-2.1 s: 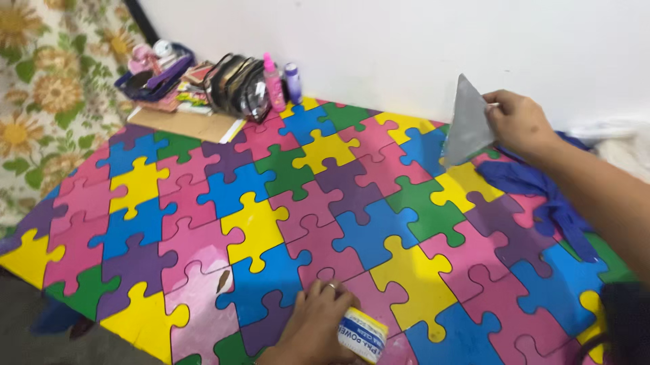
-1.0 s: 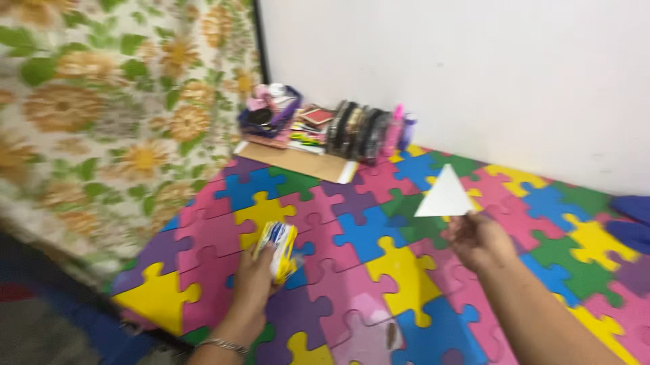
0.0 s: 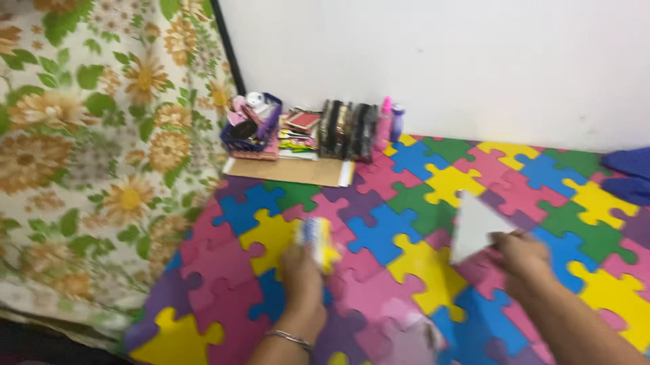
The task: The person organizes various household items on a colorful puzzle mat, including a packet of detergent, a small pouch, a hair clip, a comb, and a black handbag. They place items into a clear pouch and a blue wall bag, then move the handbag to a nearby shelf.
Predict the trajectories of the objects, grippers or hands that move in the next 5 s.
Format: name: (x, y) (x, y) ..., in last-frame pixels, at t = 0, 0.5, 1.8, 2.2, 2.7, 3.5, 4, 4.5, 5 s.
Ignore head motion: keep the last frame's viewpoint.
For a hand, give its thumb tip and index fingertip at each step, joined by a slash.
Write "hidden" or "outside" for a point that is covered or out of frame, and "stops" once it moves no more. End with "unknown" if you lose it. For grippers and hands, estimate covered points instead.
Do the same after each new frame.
triangular mirror piece: (475, 227) (422, 149) (401, 141) stops
yellow, white and blue detergent packet: (316, 241) (282, 196) (296, 137) (303, 111) stops
left hand: (306, 240)/(314, 236) (279, 198)/(283, 197) (294, 140)/(297, 140) (301, 105)/(290, 107) (384, 164)/(392, 167) outside outside outside outside
right hand: (494, 232)/(491, 229) (441, 137)/(441, 136) (401, 150)/(406, 140) (386, 185)/(392, 178) (373, 154)/(347, 168) outside outside outside unknown

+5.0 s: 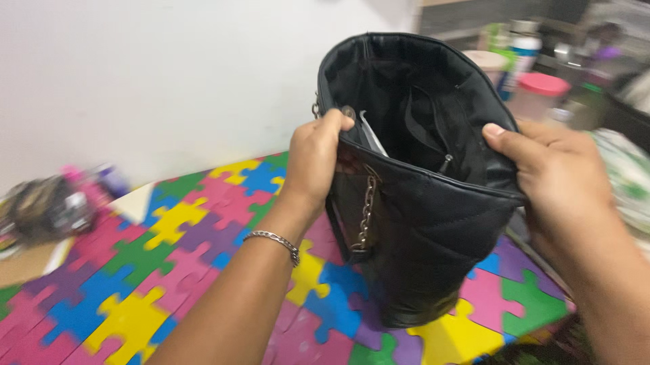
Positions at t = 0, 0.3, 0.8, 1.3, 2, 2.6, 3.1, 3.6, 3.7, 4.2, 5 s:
black quilted handbag with chain straps: (416, 193) (274, 228) outside outside outside outside hidden hidden hidden hidden hidden
left hand: (341, 116)/(357, 136) (158, 158)/(193, 168) outside outside outside unknown
right hand: (490, 132)/(481, 147) (317, 156)/(310, 166) outside outside outside outside unknown

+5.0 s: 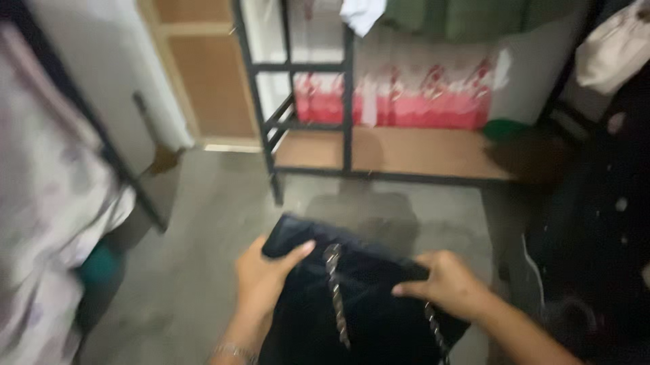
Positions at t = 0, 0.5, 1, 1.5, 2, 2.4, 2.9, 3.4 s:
black quilted handbag with chain straps: (361, 304) (409, 213) (412, 195) (401, 183) (384, 170) (398, 189) (384, 211) hidden
left hand: (313, 245)/(300, 242) (346, 179)/(335, 175) (375, 165)/(366, 157) (348, 148)/(339, 147) (340, 168)/(331, 168) (349, 207)/(338, 210) (326, 232)/(322, 231) outside
right hand: (399, 294)/(409, 284) (419, 195)/(432, 190) (417, 170)/(425, 178) (403, 164)/(412, 167) (380, 159)/(382, 157) (377, 174)/(377, 170) (333, 220)/(323, 214) (227, 360)/outside

